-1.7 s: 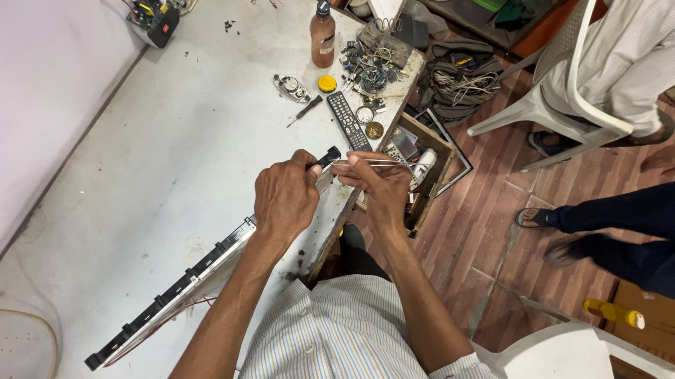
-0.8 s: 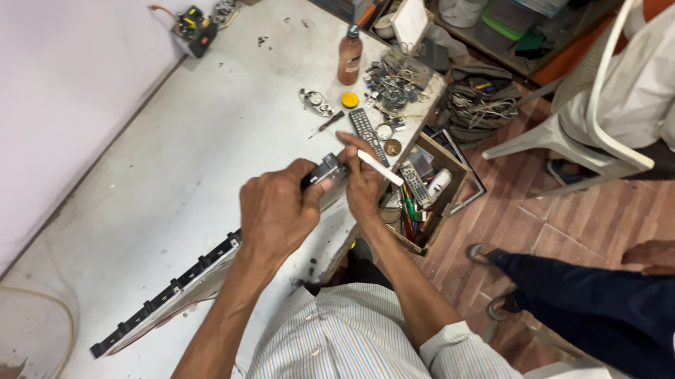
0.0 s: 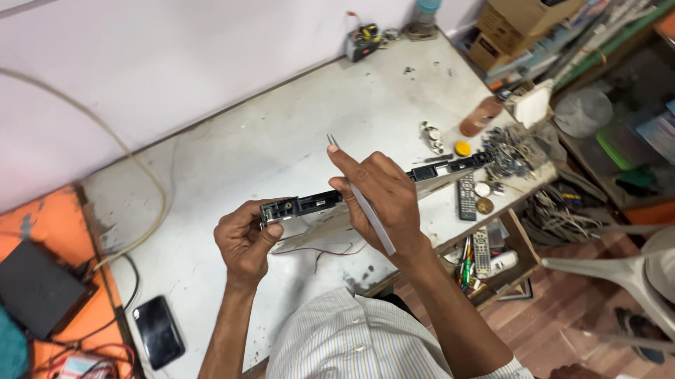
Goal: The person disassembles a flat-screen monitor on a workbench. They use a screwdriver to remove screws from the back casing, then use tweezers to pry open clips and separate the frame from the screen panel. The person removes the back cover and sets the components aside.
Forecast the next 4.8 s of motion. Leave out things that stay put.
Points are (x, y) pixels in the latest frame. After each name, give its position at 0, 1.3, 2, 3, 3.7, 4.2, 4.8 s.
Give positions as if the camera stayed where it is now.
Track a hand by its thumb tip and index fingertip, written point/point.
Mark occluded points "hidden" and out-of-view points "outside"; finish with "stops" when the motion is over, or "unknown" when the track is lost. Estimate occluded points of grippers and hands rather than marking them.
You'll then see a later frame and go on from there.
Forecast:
flat-screen monitor panel: (340, 211) (282, 232) (307, 220) (327, 219) (308, 201) (339, 218) (342, 216)
metal tweezers: (363, 200) (300, 230) (393, 190) (441, 256) (394, 215) stops
black screwdriver with red cap: (436, 159) (436, 159) (436, 159) (436, 159) (436, 159) (432, 167) (523, 126)
left hand: (281, 225)/(281, 206) (280, 244)/(261, 228) (266, 227)/(254, 227) (311, 222)/(295, 214) (269, 207)/(257, 206) (322, 222)/(301, 218) (333, 222)/(329, 201)
right hand: (330, 180)/(333, 145) (282, 203)/(276, 175) (363, 203)/(361, 178) (443, 232)/(441, 223) (434, 214)/(432, 199) (441, 165)/(438, 159) (515, 126)/(522, 124)

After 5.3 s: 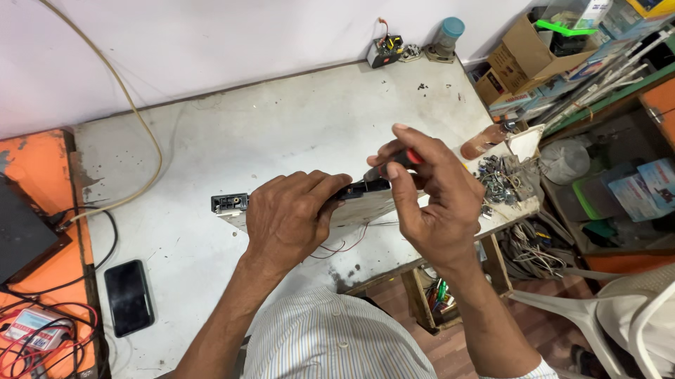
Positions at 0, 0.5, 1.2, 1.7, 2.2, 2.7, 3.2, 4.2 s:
black screwdriver with red cap: (397, 162) (381, 160) (374, 156) (363, 163) (369, 160) (358, 156) (366, 151) (367, 145)
left hand: (341, 201)/(346, 182) (339, 197)/(347, 186) (340, 197)/(345, 182) (342, 199)/(338, 184) (343, 195)/(336, 183) (344, 196)/(336, 185) (345, 194)/(336, 182) (341, 192)/(334, 175)
right hand: (391, 162)/(395, 127) (382, 160)/(388, 119) (362, 159)/(377, 124) (366, 170)/(365, 141) (351, 169)/(362, 133) (345, 176)/(354, 134) (368, 158)/(369, 122) (347, 163)/(361, 118)

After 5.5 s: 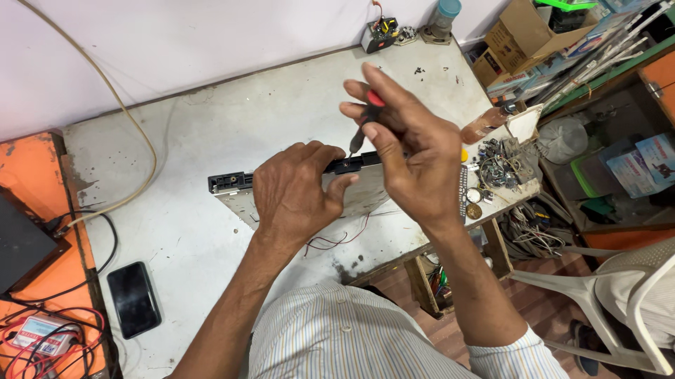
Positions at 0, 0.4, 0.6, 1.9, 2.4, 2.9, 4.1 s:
flat-screen monitor panel: (356, 189) (357, 190) (356, 190) (347, 189) (357, 180) (357, 171) (348, 188)
black screwdriver with red cap: (366, 120) (372, 121) (378, 119) (363, 144) (482, 123) (455, 143) (444, 163)
left hand: (353, 181)/(338, 160) (352, 179)/(342, 159) (352, 179)/(341, 157) (348, 161)/(341, 163) (361, 177)/(338, 147) (367, 165)/(349, 156) (396, 160)/(370, 153)
right hand: (370, 129)/(375, 76) (374, 127)/(381, 80) (380, 121)/(391, 78) (353, 164)/(350, 154) (470, 127)/(467, 128) (447, 142)/(447, 138) (384, 206)/(384, 182)

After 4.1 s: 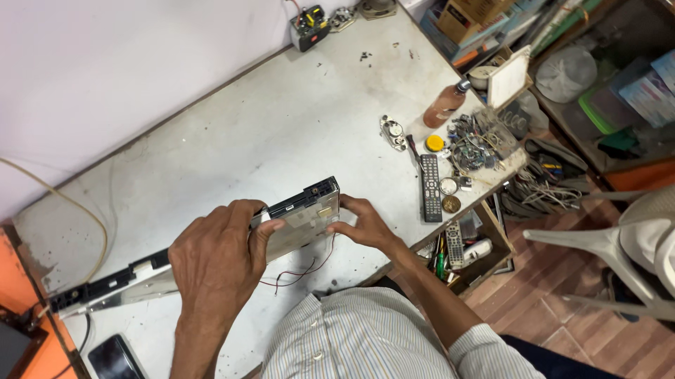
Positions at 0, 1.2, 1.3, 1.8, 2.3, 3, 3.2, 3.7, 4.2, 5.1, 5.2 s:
flat-screen monitor panel: (264, 237) (221, 264) (220, 264) (215, 269) (208, 279) (208, 273) (218, 267) (228, 253) (220, 269) stops
metal tweezers: (349, 224) (349, 224) (349, 224) (349, 224) (349, 224) (349, 224) (349, 224) (347, 228) (362, 263) (197, 281) (201, 294)
left hand: (283, 218)/(256, 212) (118, 318)/(126, 305) (123, 317)/(131, 304) (111, 323)/(119, 304) (71, 347)/(106, 314) (120, 311)/(114, 302) (106, 325)/(100, 315) (117, 308)/(108, 298) (128, 321)/(120, 307) (124, 316)/(126, 302) (126, 316)/(129, 300)
right hand: (328, 231)/(326, 202) (207, 282)/(190, 258) (203, 283)/(189, 260) (218, 275)/(206, 246) (224, 280)/(220, 257) (272, 230)/(274, 216) (431, 190)/(417, 200) (361, 234)/(358, 228) (356, 260)/(362, 256) (176, 288)/(177, 282) (174, 294)/(168, 293)

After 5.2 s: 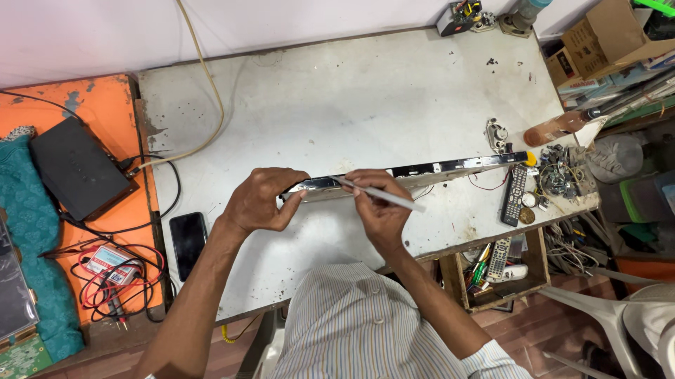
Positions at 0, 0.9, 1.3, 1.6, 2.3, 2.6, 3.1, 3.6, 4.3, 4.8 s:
metal tweezers: (380, 194) (357, 220) (366, 200) (385, 221) (416, 202) (412, 202) (401, 206) (413, 217) (469, 186) (473, 186)
left hand: (301, 193)/(307, 181) (308, 189)/(311, 180) (320, 193)/(319, 175) (323, 190)/(321, 178) (347, 177)/(329, 181) (343, 174)/(331, 178) (344, 177)/(332, 178) (345, 185)/(334, 183) (337, 185)/(328, 182) (385, 179)/(380, 164)
right hand: (356, 186)/(356, 182) (333, 201)/(331, 190) (340, 196)/(339, 186) (363, 205)/(357, 202) (396, 193)/(392, 185) (393, 194)/(389, 184) (383, 192)/(379, 183) (391, 205)/(385, 201) (443, 182)/(439, 175) (447, 184)/(442, 178)

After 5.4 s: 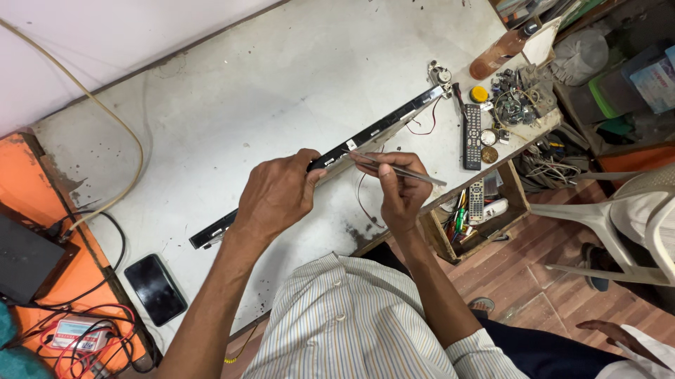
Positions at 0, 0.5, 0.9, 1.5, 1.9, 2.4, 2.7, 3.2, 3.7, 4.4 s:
metal tweezers: (401, 171) (392, 179) (401, 154) (387, 154) (383, 144) (384, 138) (368, 128) (373, 173) (363, 184) (356, 201)
left hand: (317, 172)/(314, 163) (317, 171)/(313, 167) (318, 169)/(314, 159) (319, 168)/(324, 152) (316, 170)/(316, 150) (315, 167)/(310, 136) (314, 167)/(309, 138) (302, 169)/(311, 141) (309, 170)/(312, 152) (312, 166)/(311, 152)
right hand: (385, 166)/(381, 160) (376, 171)/(377, 166) (379, 150)/(381, 145) (370, 152)/(369, 147) (367, 143)/(363, 141) (367, 138)/(363, 136) (356, 129)/(351, 130) (354, 167)/(353, 163) (347, 174)/(348, 170) (336, 183)/(333, 172)

